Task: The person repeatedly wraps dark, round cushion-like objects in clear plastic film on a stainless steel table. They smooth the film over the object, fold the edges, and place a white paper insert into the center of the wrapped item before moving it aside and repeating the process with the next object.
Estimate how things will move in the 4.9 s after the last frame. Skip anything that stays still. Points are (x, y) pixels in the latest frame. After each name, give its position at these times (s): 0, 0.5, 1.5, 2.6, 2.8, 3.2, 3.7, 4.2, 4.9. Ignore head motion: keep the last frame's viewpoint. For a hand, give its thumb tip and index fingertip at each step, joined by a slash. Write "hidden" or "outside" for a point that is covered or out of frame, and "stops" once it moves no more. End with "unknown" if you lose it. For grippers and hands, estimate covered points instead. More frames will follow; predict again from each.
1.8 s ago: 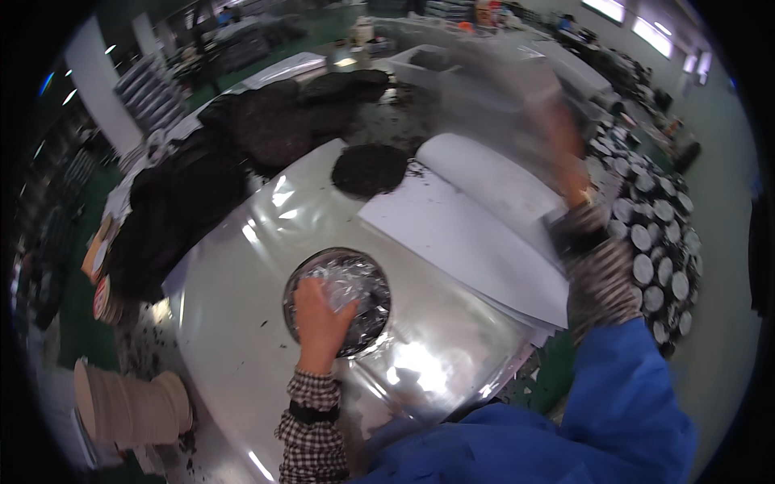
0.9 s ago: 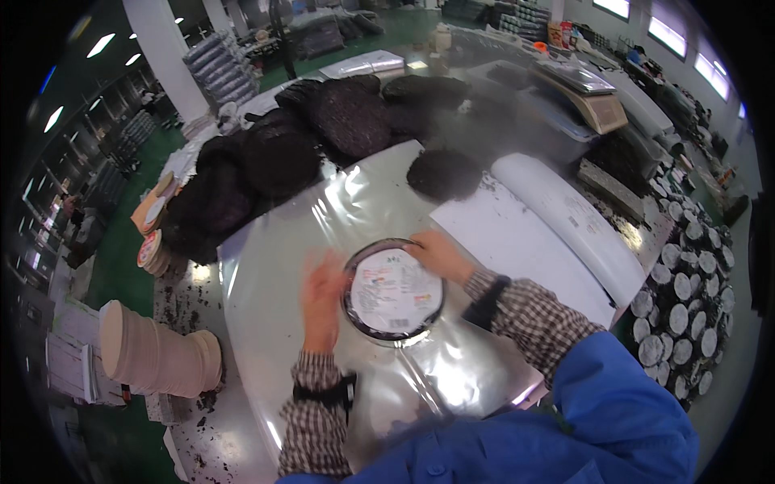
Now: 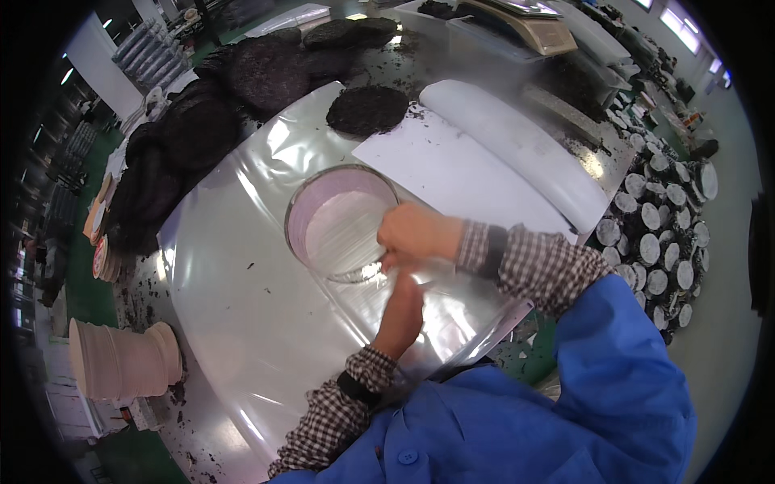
metal ring mold: (344, 224) (375, 197) (252, 241) (252, 241) (252, 241) (252, 241) (252, 241) (274, 242) (285, 247)
clear plastic film sheet: (315, 284) (327, 284) (292, 248) (258, 246) (258, 246) (258, 246) (261, 241) (263, 228) (273, 229)
dark round seaweed cake: (367, 110) (367, 110) (374, 105) (247, 228) (287, 248) (300, 246) (306, 252) (298, 255) (300, 255)
left hand: (433, 301)/(428, 273) (457, 323)/(450, 305) (343, 353)/(280, 330) (274, 289)/(250, 264) (296, 281)/(249, 225) (304, 273)/(282, 233) (229, 234)/(214, 239) (242, 225)/(267, 223) (237, 231)/(262, 225)
right hand: (387, 260)/(373, 234) (421, 243)/(440, 221) (386, 91)/(390, 90) (296, 229)/(269, 229) (325, 254)/(282, 210) (326, 257)/(301, 233) (338, 280)/(288, 271) (258, 97)/(265, 60) (363, 86)/(316, 62)

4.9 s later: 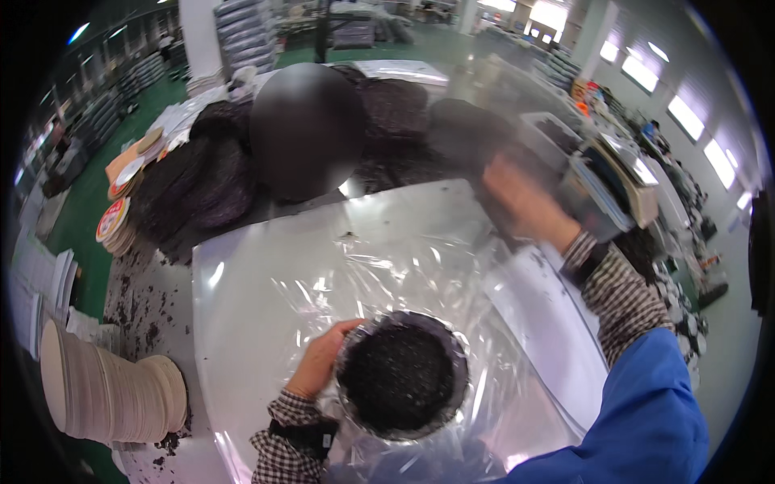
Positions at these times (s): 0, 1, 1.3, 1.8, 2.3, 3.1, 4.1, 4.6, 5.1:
metal ring mold: (402, 375) (423, 388) stops
clear plastic film sheet: (402, 357) (405, 388) (405, 388) (405, 388) (405, 385) (417, 338) (429, 388) (445, 380) (440, 380)
dark round seaweed cake: (472, 139) (395, 372) (401, 370) (385, 362) (392, 363) (428, 393) stops
white label backing sheet: (619, 315) (619, 315) (619, 315) (619, 315) (619, 315) (619, 315) (619, 315) (605, 303) (633, 333)
left hand: (337, 327)/(360, 325) (322, 339)/(311, 300) (396, 363)/(391, 330) (410, 399)/(405, 341) (421, 376)/(421, 332) (429, 407)/(437, 389) (454, 421)/(437, 376) (452, 396)/(439, 370) (448, 391)/(420, 368)
right hand: (514, 217)/(487, 168) (439, 327)/(426, 319) (421, 339)/(418, 325) (422, 390)/(430, 366) (473, 434)/(461, 405) (508, 348)/(495, 352) (431, 396)/(423, 383) (589, 318)/(593, 317) (613, 296)/(615, 277)

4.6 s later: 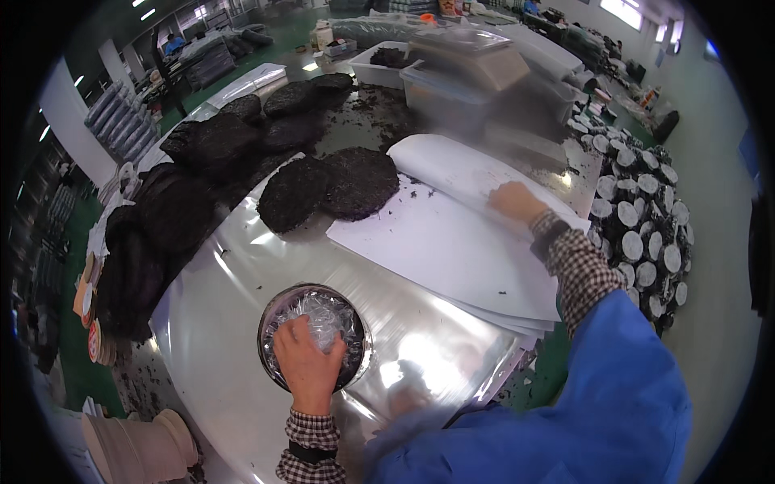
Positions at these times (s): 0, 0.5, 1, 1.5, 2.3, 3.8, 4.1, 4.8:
metal ring mold: (314, 339) (314, 339) (314, 339) (350, 346) (331, 304) (451, 241) stops
round white label: hidden (451, 106) (312, 344) (350, 338) hidden hidden hidden hidden
clear plastic film sheet: (317, 327) (313, 328) (314, 343) (347, 346) hidden hidden hidden hidden
clear plastic film sheet: (321, 345) (321, 345) (321, 345) (321, 345) (321, 345) (328, 358) (340, 362) (328, 362)
dark round seaweed cake: (314, 339) (311, 341) (330, 343) (348, 344) hidden hidden hidden hidden
left hand: (334, 339)/(306, 321) (328, 335)/(292, 325) (280, 354)/(254, 334) (288, 365)/(297, 347) (454, 376)/(446, 360) (354, 367)/(358, 374) (308, 354)/(313, 350) (363, 372)/(366, 376)
right hand: (491, 204)/(498, 200) (483, 172)/(478, 152) (307, 379)/(276, 348) (338, 282)/(336, 278) (379, 338)/(373, 317) (418, 330)/(388, 305) (430, 407)/(417, 403) (399, 340)/(389, 335)

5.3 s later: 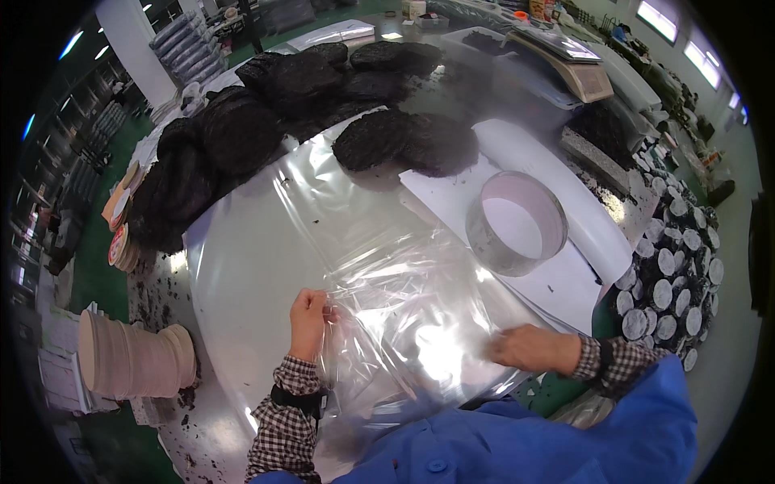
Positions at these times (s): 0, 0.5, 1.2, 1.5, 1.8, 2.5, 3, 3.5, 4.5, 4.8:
metal ring mold: (516, 224) (410, 305) (330, 270) (330, 270) (330, 270) (330, 270) (330, 270) (347, 283) (331, 294) (331, 294)
clear plastic film sheet: (381, 309) (370, 298) (346, 290) stops
dark round seaweed cake: (371, 140) (371, 140) (372, 143) (354, 96) (397, 90) (336, 272) (349, 287) (349, 289) hidden hidden
dark round seaweed cake: (438, 144) (438, 144) (438, 144) (438, 144) (438, 144) (438, 144) (438, 144) (434, 134) (346, 272) (331, 283)
beige cardboard disc: (87, 350) (87, 350) (87, 350) (85, 360) (122, 272) hidden hidden hidden hidden hidden
left hand: (333, 297)/(339, 299) (261, 262)/(285, 260) (373, 358)/(313, 323) (108, 373)/(81, 362) (136, 332)/(132, 307) (336, 302)/(318, 248) (372, 323)/(368, 282) (297, 259)/(292, 249) (314, 252)/(303, 221) (356, 293)/(347, 293)
right hand: (509, 360)/(492, 350) (470, 339)/(471, 326) (400, 151)/(395, 143) (405, 100)/(389, 61) (433, 89)/(431, 74) (353, 273)/(351, 258) (429, 198)/(431, 175) (454, 142)/(458, 143) (359, 243)/(355, 227) (354, 271)/(342, 256)

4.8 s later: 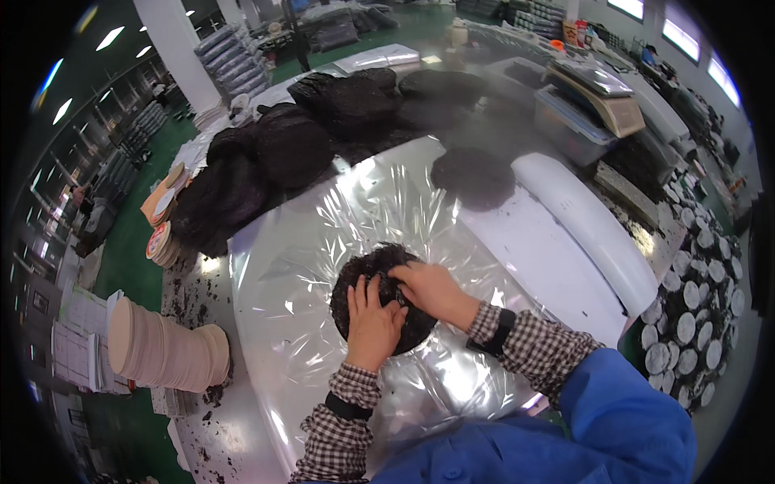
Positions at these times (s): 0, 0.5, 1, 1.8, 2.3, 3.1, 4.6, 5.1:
round white label: hidden hidden hidden hidden hidden hidden (554, 172) (591, 134)
clear plastic film sheet: (387, 309) (387, 309) (387, 309) (411, 304) (372, 305) (386, 289) (421, 304) (428, 298)
dark round seaweed cake: (384, 299) (380, 300) (390, 295) (392, 296) (403, 299) (410, 313) (434, 303) (431, 304)
white label backing sheet: (587, 226) (587, 226) (587, 226) (587, 226) (587, 226) (587, 226) (550, 227) (617, 271)
left hand: (406, 310)/(397, 310) (397, 306)/(386, 287) (411, 330)/(399, 270) (428, 320)/(420, 271) (386, 410)/(381, 388) (327, 307)/(333, 284) (450, 327)/(436, 286) (444, 315)/(424, 291)
right hand: (406, 289)/(396, 275) (404, 279)/(398, 265) (430, 316)/(439, 290) (476, 341)/(474, 270) (406, 333)/(402, 312) (413, 342)/(401, 301) (552, 178)/(556, 176) (571, 191)/(572, 158)

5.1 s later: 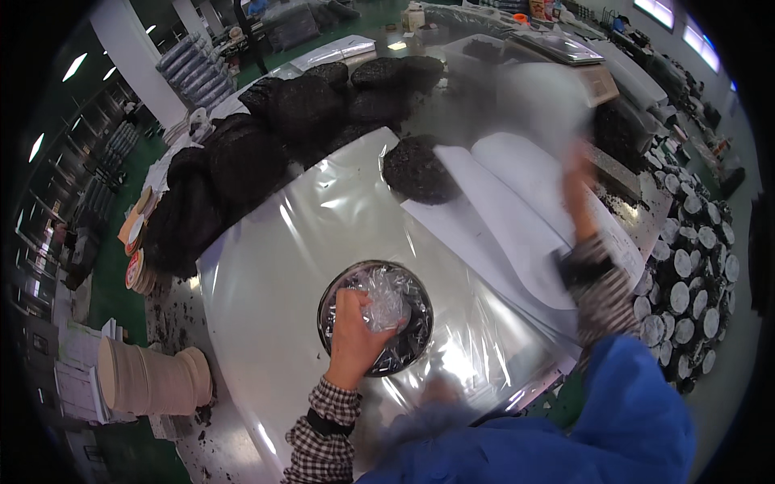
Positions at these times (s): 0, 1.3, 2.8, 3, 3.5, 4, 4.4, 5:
metal ring mold: (375, 318) (398, 330) (533, 207) (539, 211) (544, 210) (317, 318) stops
round white label: (541, 106) (414, 320) hidden hidden hidden hidden hidden hidden
clear plastic film sheet: (383, 306) (399, 325) hidden hidden hidden hidden hidden hidden
clear plastic film sheet: (357, 315) (357, 315) (371, 332) (374, 323) (380, 326) (341, 328) stops
dark round seaweed cake: (375, 318) (397, 327) hidden hidden hidden hidden hidden hidden
dark round seaweed cake: (419, 169) (419, 169) (419, 169) (419, 169) (419, 169) (419, 169) (424, 167) (402, 153)
beige cardboard disc: (107, 374) (107, 374) (107, 374) (107, 374) (107, 374) (107, 374) (107, 374) (222, 310)
left hand: (397, 325)/(371, 303) (338, 337)/(354, 323) (475, 377)/(455, 347) (402, 353)/(409, 360) (445, 355)/(444, 346) (437, 393)/(440, 356) (213, 379)/(175, 362) (225, 375)/(218, 353)
right hand: (523, 174)/(522, 137) (404, 274)/(396, 249) (539, 261)/(536, 239) (520, 364)/(515, 345) (544, 256)/(552, 245) (438, 272)/(423, 245) (439, 182)/(444, 161) (405, 142)/(393, 131)

